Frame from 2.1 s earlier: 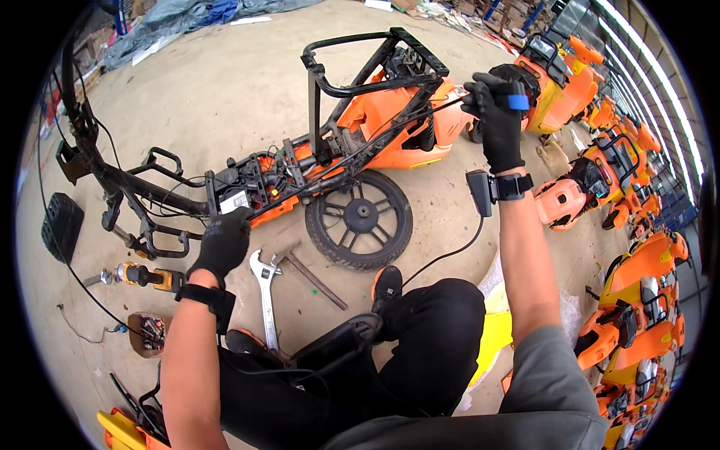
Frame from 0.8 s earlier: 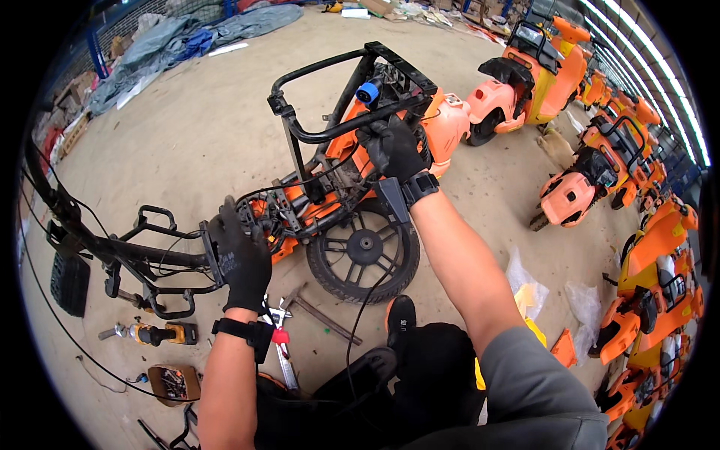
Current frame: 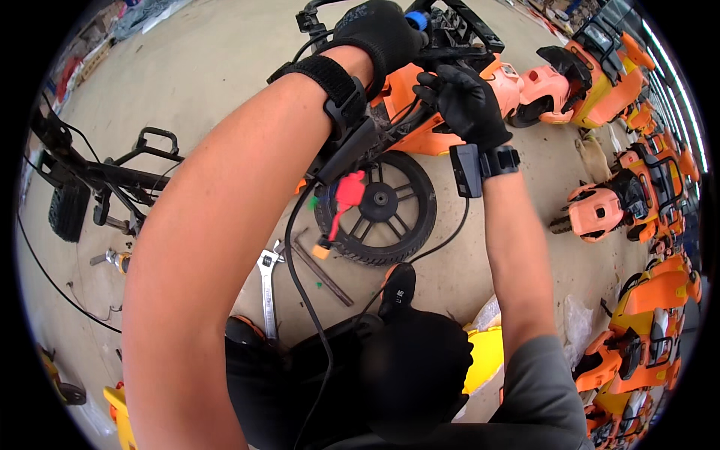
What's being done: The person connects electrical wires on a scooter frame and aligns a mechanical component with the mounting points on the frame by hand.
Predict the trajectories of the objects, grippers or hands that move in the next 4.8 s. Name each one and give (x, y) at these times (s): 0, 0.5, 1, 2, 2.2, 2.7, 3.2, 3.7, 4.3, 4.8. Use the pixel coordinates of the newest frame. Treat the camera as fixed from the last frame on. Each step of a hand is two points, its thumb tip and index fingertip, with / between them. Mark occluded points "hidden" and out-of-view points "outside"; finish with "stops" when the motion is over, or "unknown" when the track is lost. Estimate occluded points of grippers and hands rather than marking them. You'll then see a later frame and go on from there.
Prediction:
black power cable with blue plug and red connector: (306, 47) (301, 53) (375, 56) (434, 116) (429, 110) (425, 109) (431, 109) (432, 118) (429, 124) (418, 128)
left hand: (420, 39)/(397, 34) (412, 46)/(395, 28) (299, 167)/(285, 140) (381, 211)/(392, 198) (370, 199)/(375, 188) (349, 179)/(346, 175) (344, 148)/(339, 152) (365, 176)/(364, 172) (385, 185)/(383, 180) (340, 169)/(332, 169)
right hand: (453, 72)/(435, 62) (419, 35)/(414, 16) (601, 108)/(592, 99) (430, 131)/(427, 130) (419, 132)/(420, 133) (407, 140)/(404, 146) (400, 150)/(396, 150) (393, 158)/(388, 157) (384, 162)/(389, 167) (349, 180)/(350, 183)

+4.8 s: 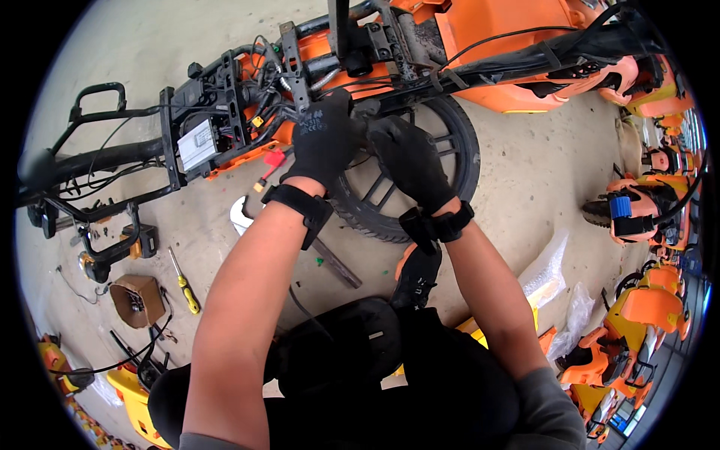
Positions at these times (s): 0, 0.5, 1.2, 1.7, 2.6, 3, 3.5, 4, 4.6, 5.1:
black power cable with blue plug and red connector: (495, 74) (473, 75) (462, 79) (452, 76) (465, 81) (459, 81) (458, 84) (452, 83) (441, 86) (441, 83)
left hand: (363, 111)/(349, 110) (318, 181)/(315, 175) (274, 181)/(276, 179) (267, 125)/(281, 128) (292, 112)/(301, 96) (295, 111)/(305, 96) (300, 110)/(302, 101) (303, 108)/(299, 103) (307, 106)/(301, 97) (306, 111)/(300, 96)
right hand: (377, 133)/(376, 136) (374, 145)/(369, 124) (352, 163)/(353, 141) (322, 149)/(315, 113) (355, 96)/(344, 87) (340, 98)/(332, 87) (333, 94)/(324, 93) (332, 88)/(322, 90) (337, 92)/(327, 92) (337, 97)/(320, 96)

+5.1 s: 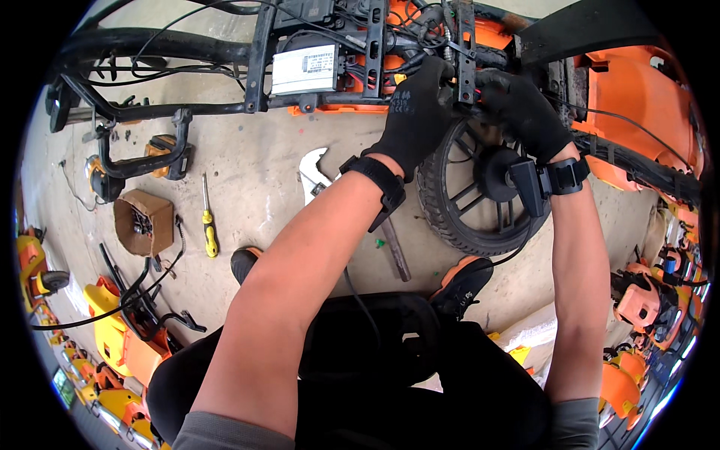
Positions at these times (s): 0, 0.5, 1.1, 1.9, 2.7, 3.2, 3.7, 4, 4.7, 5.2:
black power cable with blue plug and red connector: (591, 144) (590, 144) (588, 151) (588, 149) (585, 149) (588, 150) (590, 146) (594, 147) (610, 157) (611, 151)
left hand: (450, 92)/(452, 74) (448, 98)/(454, 80) (443, 87)/(445, 77) (440, 93)/(443, 79) (436, 88)/(442, 79) (438, 89)/(451, 81) (444, 82)/(445, 79) (447, 86)/(449, 78) (437, 84)/(439, 72) (437, 83)/(437, 77)
right hand: (487, 95)/(466, 83) (481, 94)/(469, 88) (502, 126)/(510, 96) (492, 92)/(492, 92) (490, 99)/(490, 83) (491, 93)/(487, 84) (481, 90)/(483, 82) (475, 90)/(481, 87) (475, 83)/(479, 81) (473, 88)/(470, 82)

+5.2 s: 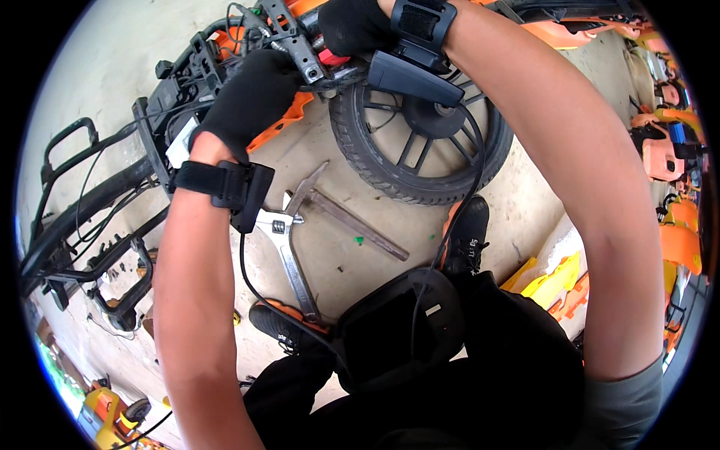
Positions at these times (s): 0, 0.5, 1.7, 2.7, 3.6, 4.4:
black power cable with blue plug and red connector: (529, 13) (492, 24) outside outside outside (444, 16)
left hand: (298, 76)/(299, 69) (298, 78)/(297, 65) (298, 79)/(298, 64) (311, 98)/(306, 75) (316, 86)/(289, 66) (288, 82)/(281, 78)
right hand: (337, 52)/(338, 46) (336, 46)/(342, 36) (369, 45)/(368, 42) (345, 55)/(357, 52) (332, 55)/(345, 52) (351, 60)/(346, 61)

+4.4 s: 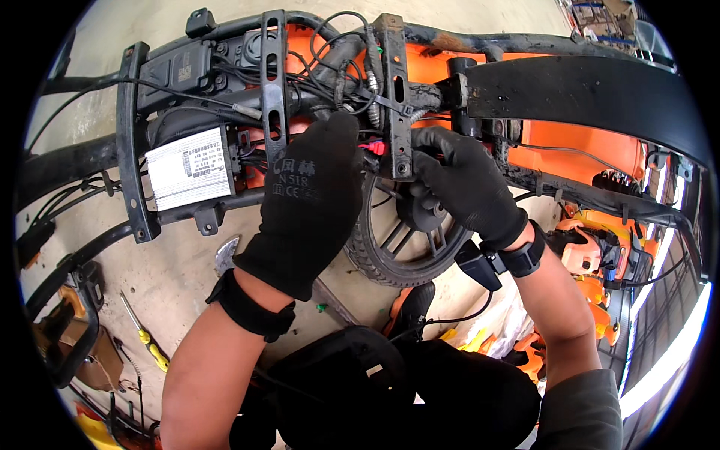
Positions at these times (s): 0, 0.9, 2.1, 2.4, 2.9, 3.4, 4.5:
black power cable with blue plug and red connector: (534, 191) (533, 193) (553, 187) (558, 187) (541, 166) (542, 130) (578, 164)
left hand: (355, 151)/(353, 144) (351, 172)/(341, 167) (317, 198)/(305, 201) (311, 201)/(299, 204) (290, 214)/(277, 211) (263, 206)/(255, 195) (235, 246)/(228, 215)
right hand: (421, 161)/(409, 154) (435, 179)/(428, 160) (456, 177)/(453, 153) (475, 189)/(475, 174) (421, 165)/(419, 156) (409, 147)/(411, 138) (436, 160)/(430, 147)

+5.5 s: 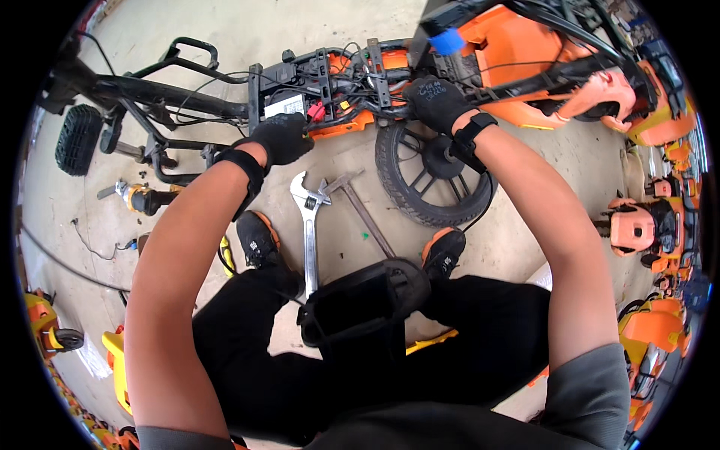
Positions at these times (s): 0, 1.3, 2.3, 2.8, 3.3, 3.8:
black power cable with blue plug and red connector: (529, 81) (479, 101) (484, 103) (488, 106) (489, 110) (478, 111)
left hand: (311, 141)/(298, 130) (327, 97)/(332, 92) (335, 108)/(344, 96) (360, 101)/(363, 90) (367, 106)/(371, 90) (342, 112)/(355, 96)
right hand: (416, 105)/(409, 99) (401, 99)/(391, 94) (414, 104)/(408, 96) (425, 105)/(421, 98) (433, 109)/(432, 103) (382, 104)/(373, 93)

